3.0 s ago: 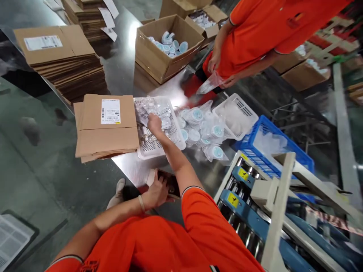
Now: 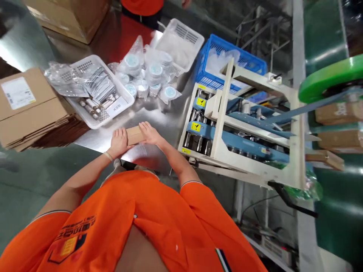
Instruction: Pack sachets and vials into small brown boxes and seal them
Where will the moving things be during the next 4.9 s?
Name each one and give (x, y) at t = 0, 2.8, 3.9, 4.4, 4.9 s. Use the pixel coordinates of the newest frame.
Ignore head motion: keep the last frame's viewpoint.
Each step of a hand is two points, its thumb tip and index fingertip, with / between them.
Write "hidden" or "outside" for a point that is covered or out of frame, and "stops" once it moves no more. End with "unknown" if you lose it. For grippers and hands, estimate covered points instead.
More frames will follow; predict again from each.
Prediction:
small brown cardboard box: (135, 135) hidden (333, 158) (333, 158) hidden
small brown cardboard box: (26, 104) (142, 136) (159, 128) (139, 127) (137, 134)
left hand: (138, 142)/(125, 129) (135, 128)/(139, 126) (163, 133)/(158, 123) unknown
right hand: (142, 142)/(138, 123) (155, 150)/(151, 148) (155, 139)/(165, 126) (150, 128)/(151, 126) unknown

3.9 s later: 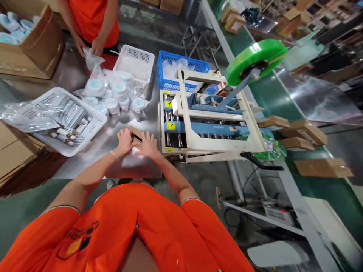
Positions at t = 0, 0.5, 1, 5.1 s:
small brown cardboard box: (136, 137) (117, 141) (118, 147) (113, 151)
white printed sachet: (95, 125) (95, 125) (95, 125) (117, 151)
right hand: (137, 148)/(142, 134) (128, 139)/(129, 137) unknown

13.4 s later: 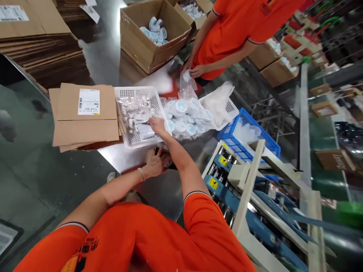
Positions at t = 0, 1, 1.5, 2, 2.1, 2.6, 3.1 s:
small brown cardboard box: (163, 159) (160, 168) (157, 165) (161, 168) (161, 169) (155, 165) (157, 166)
white printed sachet: hidden (163, 173) (164, 172) (165, 171) (165, 171) (157, 166) (162, 169)
clear plastic bag of sachets: (138, 121) (138, 121) (140, 120) (145, 126) stops
left hand: (166, 169)/(168, 159) (147, 170)/(148, 171) (150, 169)/(152, 168) (151, 172)/(152, 166) (152, 173)/(152, 165) (157, 171)/(149, 155) (154, 166)/(147, 153)

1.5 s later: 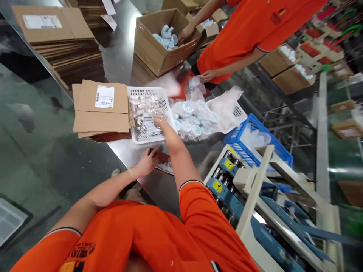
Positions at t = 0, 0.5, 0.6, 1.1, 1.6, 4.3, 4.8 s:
white printed sachet: (168, 166) (169, 166) (169, 166) (162, 160) (166, 164) (165, 158) (164, 148)
clear plastic bag of sachets: (147, 117) (152, 123) stops
left hand: (154, 163)/(156, 164) (156, 166)/(157, 161) (157, 168)/(157, 160) (161, 165)/(155, 149) (159, 160)/(153, 148) (159, 158)/(159, 161) (158, 149)/(153, 153)

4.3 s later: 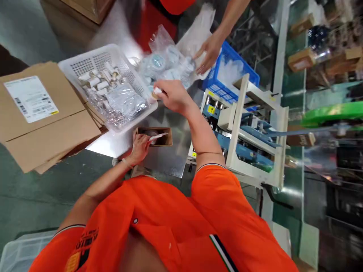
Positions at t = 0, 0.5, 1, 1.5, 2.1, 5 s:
small brown cardboard box: (155, 137) (209, 157) (227, 171) (250, 187) (237, 194) (331, 189)
white printed sachet: (155, 138) (150, 129) (165, 132) (166, 137) (155, 132) hidden
left hand: (149, 140)/(151, 142) (144, 132)/(142, 138) (154, 133)/(151, 133) (153, 133)/(147, 128) (148, 135)/(142, 136) (126, 139)/(120, 129)
right hand: (155, 93)/(151, 92) (165, 129)/(161, 128) (168, 131)/(168, 133) (167, 134)/(172, 134) unknown

